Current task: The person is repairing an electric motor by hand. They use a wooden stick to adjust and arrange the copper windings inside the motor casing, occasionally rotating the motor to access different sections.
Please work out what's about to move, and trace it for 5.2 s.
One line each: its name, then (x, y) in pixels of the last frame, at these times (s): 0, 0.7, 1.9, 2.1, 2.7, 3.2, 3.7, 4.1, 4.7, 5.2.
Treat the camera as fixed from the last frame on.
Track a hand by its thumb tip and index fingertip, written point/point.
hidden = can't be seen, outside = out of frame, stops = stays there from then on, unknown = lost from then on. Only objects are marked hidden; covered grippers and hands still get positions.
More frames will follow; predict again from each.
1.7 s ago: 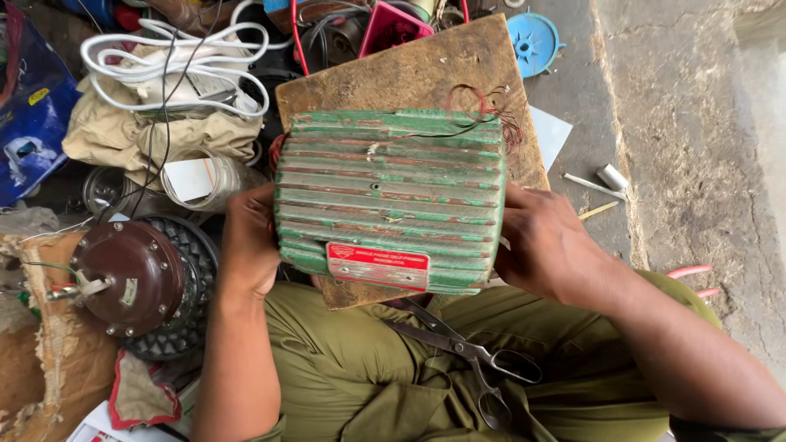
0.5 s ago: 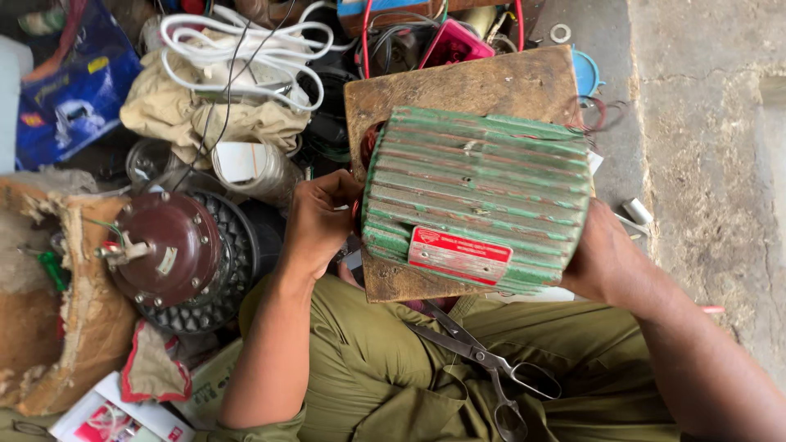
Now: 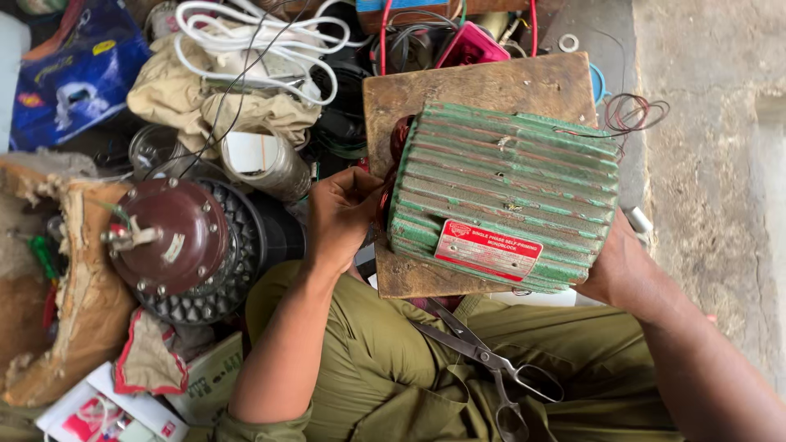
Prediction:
green ribbed electric motor casing with copper windings: (501, 196) (491, 206) (512, 192) (511, 185) (510, 187) (506, 195) (504, 195) (503, 189) (488, 192) (480, 196)
left hand: (389, 192)/(387, 195) (388, 199)/(377, 207) (411, 183)/(397, 184) (402, 172)/(389, 181) (404, 179)/(396, 184) (401, 185)/(399, 183) (433, 179)/(416, 131) (438, 156)/(450, 150) (422, 169)/(429, 165) (412, 183)/(413, 160)
right hand: (545, 260)/(540, 207) (533, 271)/(529, 216) (557, 264)/(555, 205) (554, 258)/(545, 202) (554, 263)/(555, 207) (544, 268)/(540, 206) (543, 269)/(530, 219) (547, 267)/(531, 224) (530, 269)/(518, 214) (532, 273)/(518, 224)

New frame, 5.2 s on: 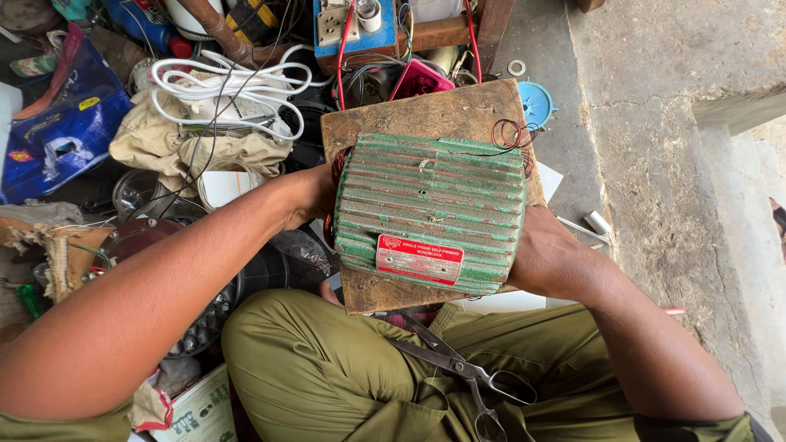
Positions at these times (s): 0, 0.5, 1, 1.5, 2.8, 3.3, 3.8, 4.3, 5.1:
green ribbed electric motor casing with copper windings: (430, 212) (423, 210) (428, 213) (439, 212) stops
left hand: (369, 205)/(373, 184) (364, 188)/(372, 166) (349, 226)/(351, 217) (354, 217)/(359, 210) (360, 220)/(360, 218) (354, 211)/(353, 217) (358, 217)/(354, 223) (357, 273)/(358, 244) (376, 264)/(357, 216)
right hand: (480, 279)/(462, 235) (488, 262)/(475, 233) (499, 263)/(483, 234) (489, 277)/(487, 237) (500, 266)/(499, 230) (492, 264)/(488, 210) (494, 264)/(495, 219) (517, 279)/(489, 245) (483, 293)/(465, 239)

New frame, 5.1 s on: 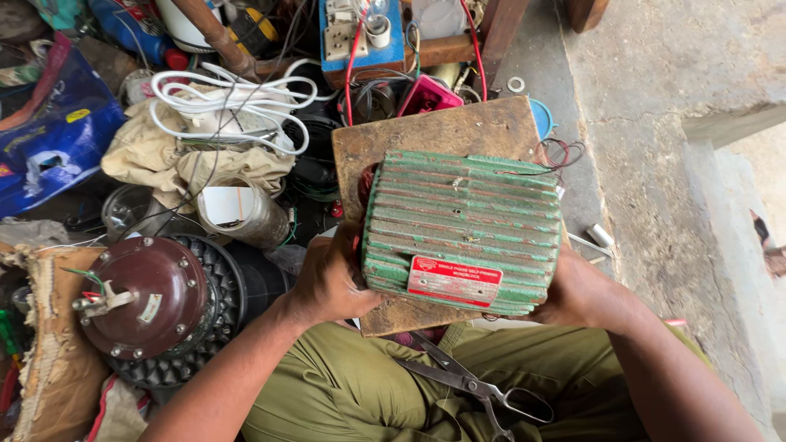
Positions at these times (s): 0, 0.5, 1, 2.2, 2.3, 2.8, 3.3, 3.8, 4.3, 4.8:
green ribbed electric motor casing with copper windings: (462, 231) (459, 231) (462, 232) (471, 233) (473, 234) (474, 235) (468, 234) (466, 235) (458, 237) (410, 229)
left hand: (393, 285)/(375, 236) (393, 291)/(353, 248) (355, 252)/(363, 240) (342, 262)/(343, 253) (341, 250)/(350, 240) (355, 235)/(368, 226) (342, 248)/(343, 245) (342, 255)/(342, 249) (342, 249)/(340, 248) (339, 232)/(347, 208)
right hand: (503, 313)/(484, 258) (509, 309)/(497, 270) (517, 284)/(513, 244) (517, 290)/(511, 233) (520, 290)/(510, 236) (522, 298)/(510, 245) (520, 291)/(514, 228) (518, 289)/(522, 234) (505, 289)/(508, 219) (545, 257)/(541, 247)

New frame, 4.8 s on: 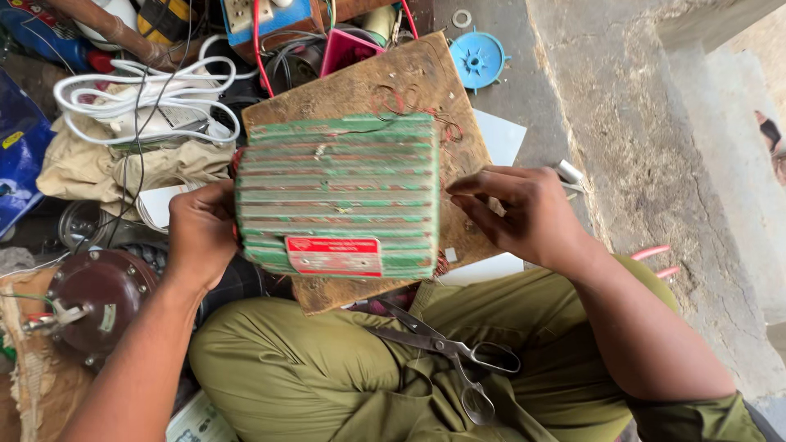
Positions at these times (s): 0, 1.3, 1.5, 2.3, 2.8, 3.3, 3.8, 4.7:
green ribbed electric motor casing with copper windings: (338, 196) (306, 205) (301, 218) (298, 265) (339, 205) (384, 186) (402, 171) (402, 162)
left hand: (262, 211)/(264, 185) (230, 199)/(236, 184) (227, 206)/(233, 190) (217, 242)/(216, 225) (268, 230)/(268, 212) (293, 204)/(304, 206) (295, 190)/(305, 198) (298, 189)/(308, 193)
right hand: (462, 203)/(455, 194) (443, 232)/(422, 212) (428, 239)/(409, 219) (417, 243)/(400, 228) (429, 230)/(428, 217) (443, 217)/(438, 156) (456, 205)/(443, 148) (461, 194)/(452, 151)

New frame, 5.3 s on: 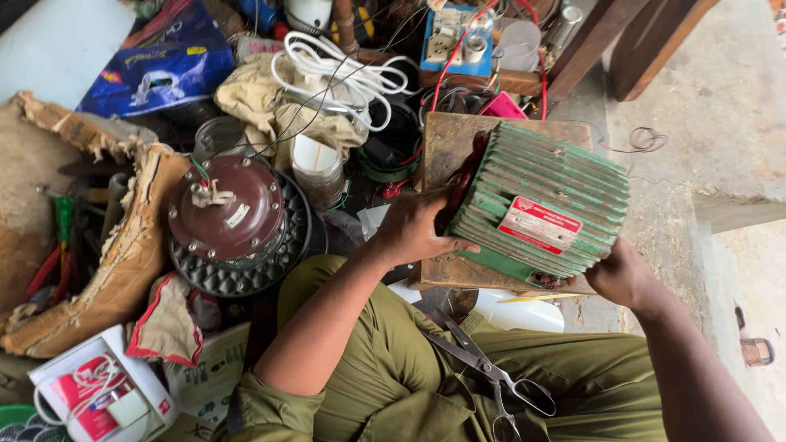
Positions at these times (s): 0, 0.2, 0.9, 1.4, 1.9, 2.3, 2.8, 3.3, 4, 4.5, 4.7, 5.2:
green ribbed electric motor casing with copper windings: (538, 203) (535, 202) (551, 202) (558, 185) (567, 186) (558, 188) (550, 187) (543, 211) (516, 232) (504, 233) (498, 228) (495, 229)
left hand: (475, 250)/(466, 184) (473, 247)/(444, 170) (527, 289)/(490, 250) (488, 230)/(463, 224) (492, 208)/(475, 188) (483, 208)/(473, 190) (479, 211)/(481, 195) (469, 207)/(471, 196) (460, 197)/(457, 195) (458, 208)/(462, 195) (451, 203)/(453, 200) (456, 207)/(456, 196)
right hand: (580, 259)/(564, 248) (576, 258)/(558, 251) (661, 188)/(626, 223) (676, 173)/(627, 154) (688, 171)/(646, 157) (668, 163)/(634, 200) (659, 165)/(628, 202) (648, 216)/(610, 243) (575, 266)/(563, 269) (558, 251)/(561, 222) (537, 251)/(544, 228) (526, 258)/(534, 231)

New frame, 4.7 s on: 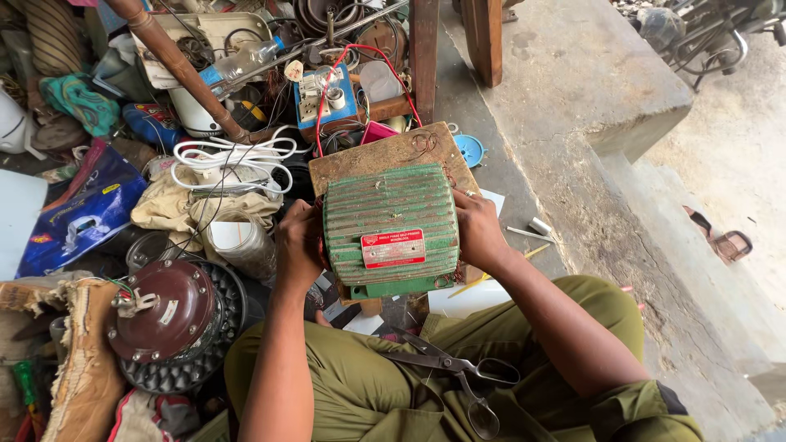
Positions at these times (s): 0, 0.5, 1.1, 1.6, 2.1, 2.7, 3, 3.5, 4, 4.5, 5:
green ribbed electric motor casing with copper windings: (391, 230) (392, 231) (391, 232) (390, 228) (381, 229) (338, 233) (330, 235) (329, 237) (331, 237) (331, 232) (389, 226)
left hand: (336, 226)/(336, 223) (342, 227)/(339, 218) (349, 234)/(350, 222) (347, 224)/(339, 204) (331, 226)/(330, 226) (254, 216)/(268, 228) (250, 212)/(262, 222) (250, 220)/(262, 227) (258, 214)/(269, 218) (270, 214)/(280, 213) (333, 215)/(339, 208)
right hand: (439, 235)/(434, 214) (437, 245)/(432, 220) (431, 242)/(426, 223) (426, 236)/(430, 228) (426, 237)/(426, 225) (431, 230)/(429, 207) (425, 228)/(420, 215) (422, 228)/(420, 215) (424, 229)/(415, 216) (420, 224)/(407, 209) (433, 228)/(430, 209)

